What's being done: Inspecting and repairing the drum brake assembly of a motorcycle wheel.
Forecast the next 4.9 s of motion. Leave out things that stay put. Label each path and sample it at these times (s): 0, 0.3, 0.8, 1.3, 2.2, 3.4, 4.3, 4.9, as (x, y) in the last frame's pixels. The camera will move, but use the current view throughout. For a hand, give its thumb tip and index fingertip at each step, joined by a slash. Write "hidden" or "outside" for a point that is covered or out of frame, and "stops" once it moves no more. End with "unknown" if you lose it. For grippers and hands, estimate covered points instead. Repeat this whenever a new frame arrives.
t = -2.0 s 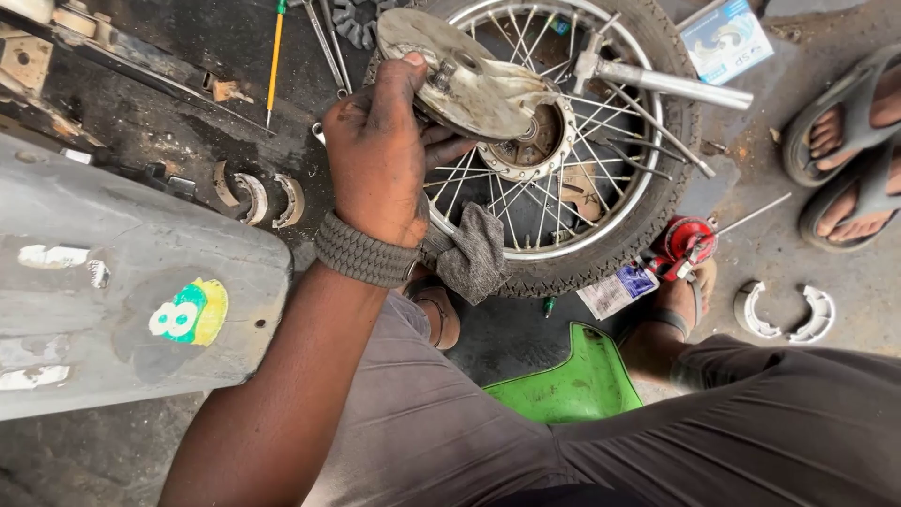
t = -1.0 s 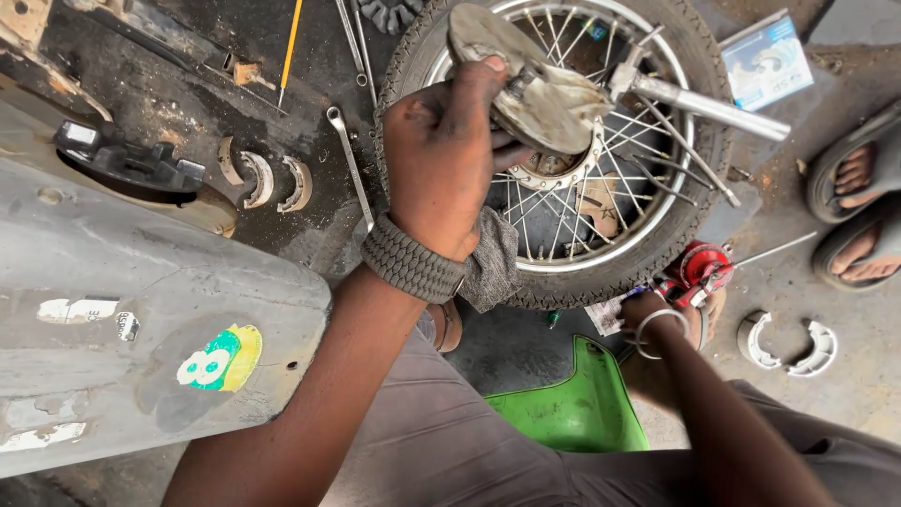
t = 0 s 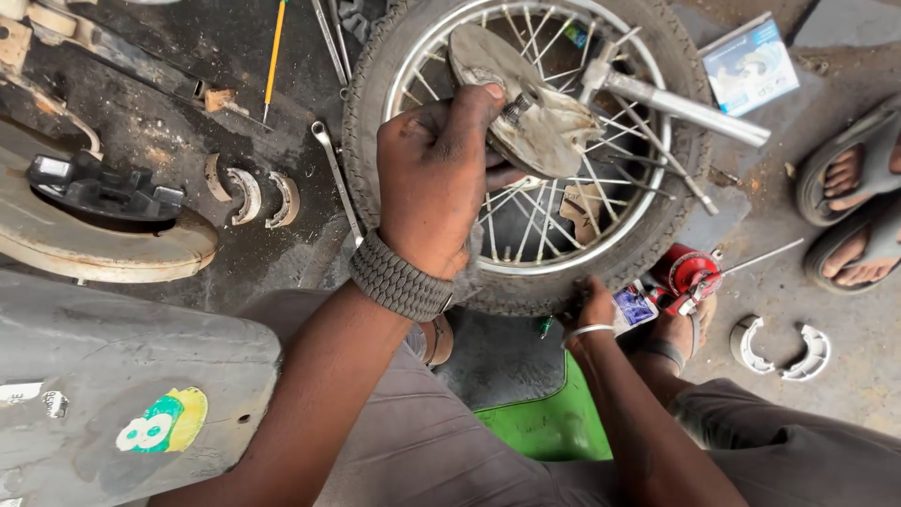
round metal brake backing plate: (521, 103) (534, 119) (507, 177) (479, 188) (497, 200) (499, 186) (501, 179) (546, 219)
spoked motorcycle wheel: (527, 141) (516, 157) (475, 208) (475, 208) (475, 208) (475, 208) (512, 196) (526, 229)
small white and purple packet: (632, 307) (632, 307) (632, 307) (637, 336) (595, 362) (624, 373) stops
left hand: (490, 92)/(513, 108) (505, 109)/(526, 130) (466, 170)/(496, 187) (432, 183)/(463, 191) (463, 198)/(486, 219) (469, 185)/(495, 202) (456, 183)/(480, 187) (515, 208)/(530, 224)
right hand: (583, 279)/(578, 283) (553, 289)/(551, 293) (567, 315)/(576, 289) (581, 292)/(580, 273) (601, 304)/(600, 287) (569, 320)/(566, 312) (485, 339)/(515, 276) (628, 245)/(624, 226)

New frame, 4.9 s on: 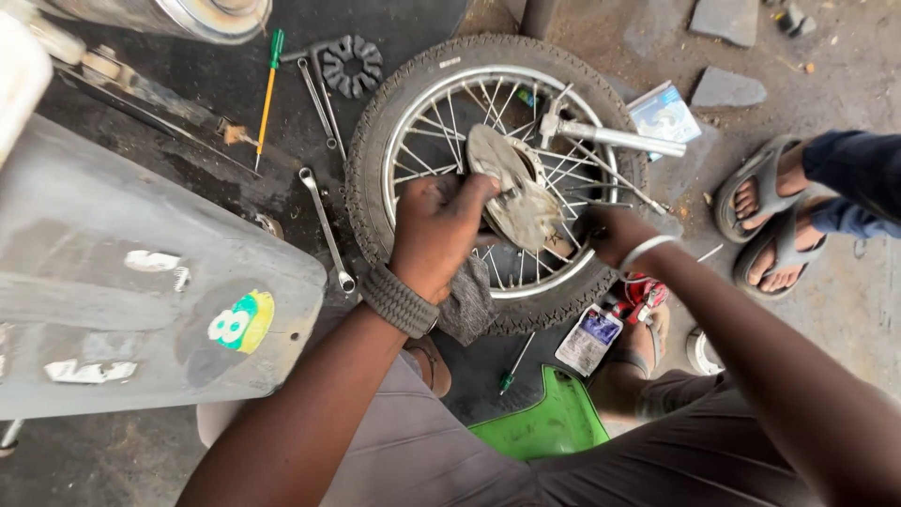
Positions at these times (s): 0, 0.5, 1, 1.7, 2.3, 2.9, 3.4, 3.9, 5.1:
round metal brake backing plate: (511, 187) (544, 212) (537, 194) (547, 207) (552, 207) (555, 212) (556, 211) (539, 189) (543, 169)
small metal brake lever arm: hidden (592, 231) (568, 225) (558, 221) (566, 221) (564, 230) stops
left hand: (487, 179)/(500, 195) (517, 186)/(521, 216) (516, 199)/(532, 196) (534, 205)/(543, 212) (541, 208)/(550, 205) (546, 216)/(552, 208) (547, 213)/(551, 210) (544, 207)/(540, 198) (558, 211)/(540, 190)
right hand: (586, 242)/(581, 229) (602, 235)/(601, 217) (594, 235)/(587, 213) (583, 222)/(572, 206) (581, 220)/(573, 202) (588, 226)/(570, 204) (580, 230)/(562, 207) (574, 249)/(578, 220) (579, 242)/(572, 214)

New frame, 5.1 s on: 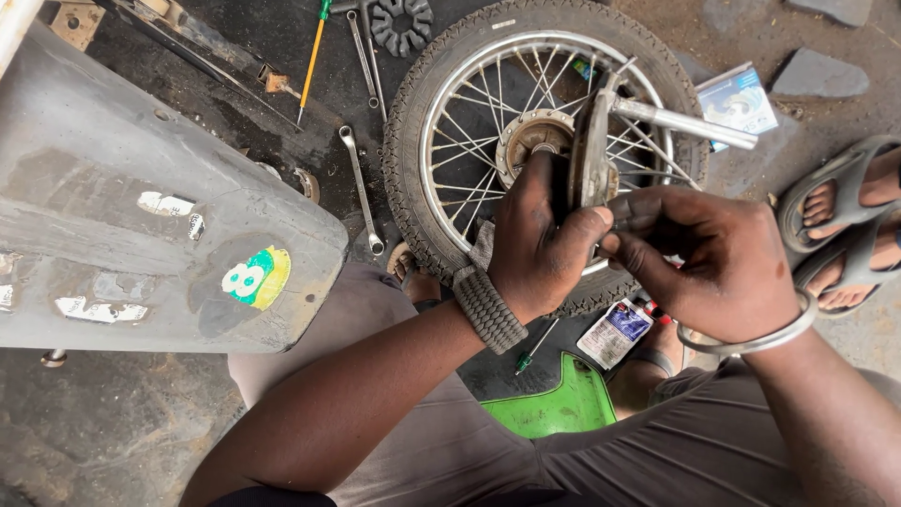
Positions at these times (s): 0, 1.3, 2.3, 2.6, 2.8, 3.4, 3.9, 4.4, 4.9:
round metal brake backing plate: (593, 162) (607, 174) (618, 164) (618, 165) (614, 172) (610, 165) (609, 163) (612, 161) (631, 172)
small metal brake lever arm: (612, 232) hidden (634, 215) (632, 223) (625, 229) (623, 231) (625, 221) hidden hidden
left hand: (602, 209)/(585, 184) (616, 217)/(604, 195) (608, 250)/(605, 183) (613, 256)/(609, 187) (611, 258)/(609, 187) (611, 255)/(597, 172) (620, 255)/(603, 186) (618, 261)/(593, 179) (636, 281)/(609, 183)
right hand: (620, 245)/(617, 214) (615, 232)/(617, 252) (646, 199)/(653, 192) (636, 214)/(641, 195) (638, 219)/(644, 200) (633, 239)/(641, 225) (644, 236)/(647, 213) (634, 237)/(629, 217) (660, 206)/(638, 222)

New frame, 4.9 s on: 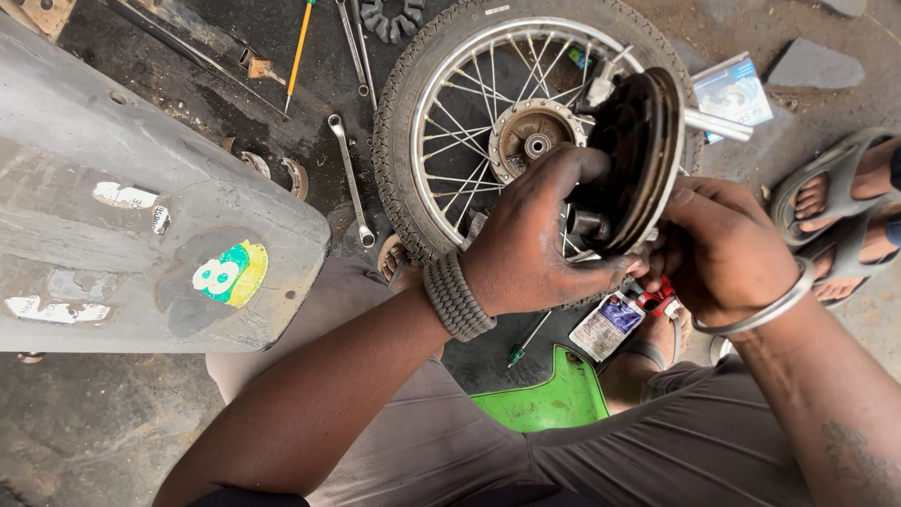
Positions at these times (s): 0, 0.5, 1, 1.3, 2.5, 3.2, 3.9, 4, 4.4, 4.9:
round metal brake backing plate: (633, 162) (636, 161) (619, 155) (621, 174) (616, 209) (598, 206) (590, 200) (590, 198) (590, 200) (612, 175)
small metal brake lever arm: hidden hidden (644, 209) (638, 211) (628, 227) (641, 229) (668, 255) (684, 262) (689, 275) (643, 226)
left hand: (637, 274)/(611, 172) (627, 263)/(616, 171) (621, 246)/(615, 172) (609, 244)/(613, 184) (590, 230)/(606, 199) (558, 191)/(585, 179) (558, 192)/(577, 180) (557, 193)/(576, 183) (560, 197)/(574, 179) (594, 247)/(597, 190)
right hand: (662, 197)/(640, 214) (653, 197)/(623, 207) (661, 223)/(671, 183) (646, 227)/(655, 187) (620, 242)/(653, 203) (646, 247)/(665, 197) (685, 248)/(700, 233) (686, 270)/(708, 267) (671, 273)/(718, 289) (675, 242)/(665, 217)

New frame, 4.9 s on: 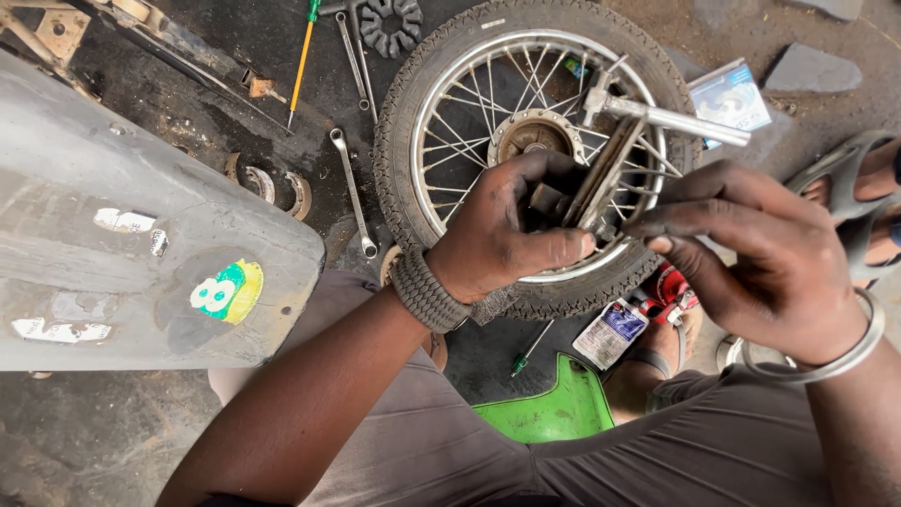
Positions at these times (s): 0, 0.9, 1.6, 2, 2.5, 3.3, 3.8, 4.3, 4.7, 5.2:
round metal brake backing plate: (600, 180) (602, 161) (602, 165) (603, 177) (612, 183) (612, 185) (618, 180) (616, 179) (624, 181) (626, 179)
small metal brake lever arm: (633, 230) (634, 199) (621, 191) (655, 207) (622, 221) (613, 223) (617, 216) stops
left hand: (584, 252)/(587, 195) (615, 252)/(593, 169) (600, 217)/(575, 134) (593, 201)/(577, 128) (601, 204)/(587, 149) (598, 200)/(582, 156) (603, 198)/(584, 151) (601, 198)/(583, 152) stops
right hand: (666, 244)/(654, 220) (635, 215)/(641, 203) (628, 209)/(629, 194) (643, 229)/(639, 199) (661, 245)/(646, 220) (640, 232)/(635, 212) (638, 222)/(640, 200) (639, 222)/(648, 203) (640, 217)/(653, 200) (644, 212)/(667, 203)

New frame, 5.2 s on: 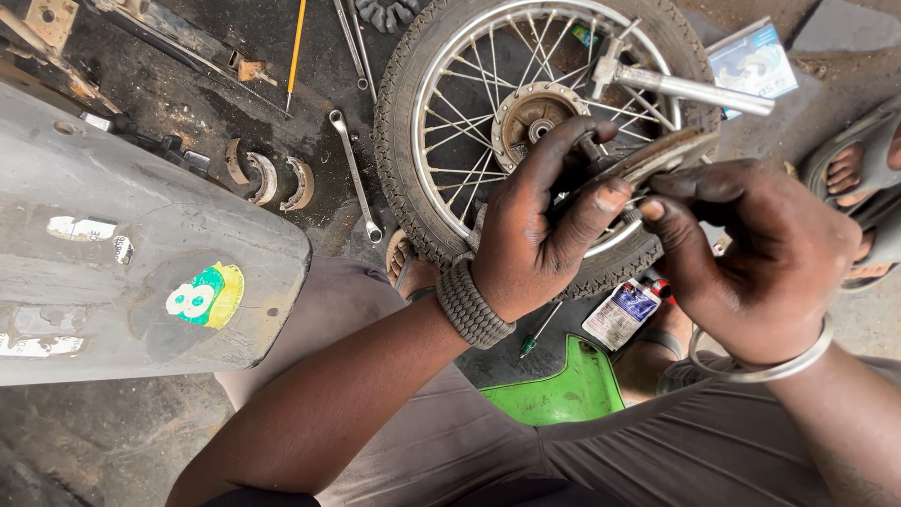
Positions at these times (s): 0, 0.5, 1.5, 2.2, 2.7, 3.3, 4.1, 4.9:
round metal brake backing plate: (645, 165) (647, 167) (634, 181) (627, 169) (629, 167) (628, 155) (632, 164) (619, 161)
small metal brake lever arm: (636, 204) (636, 207) (646, 207) (634, 206) (642, 198) (651, 190) (643, 200) hidden
left hand: (617, 195)/(602, 138) (616, 198)/(605, 138) (622, 207)/(610, 146) (615, 188)/(606, 146) (640, 214)/(598, 130) (634, 222)/(597, 152) (631, 224)/(601, 158) (633, 226)/(594, 135)
right hand: (664, 201)/(691, 190) (655, 201)/(692, 188) (684, 202)/(696, 186) (638, 208)/(659, 185) (655, 199)/(661, 184) (671, 208)/(662, 177) (666, 190)/(652, 186) (646, 205)/(666, 176)

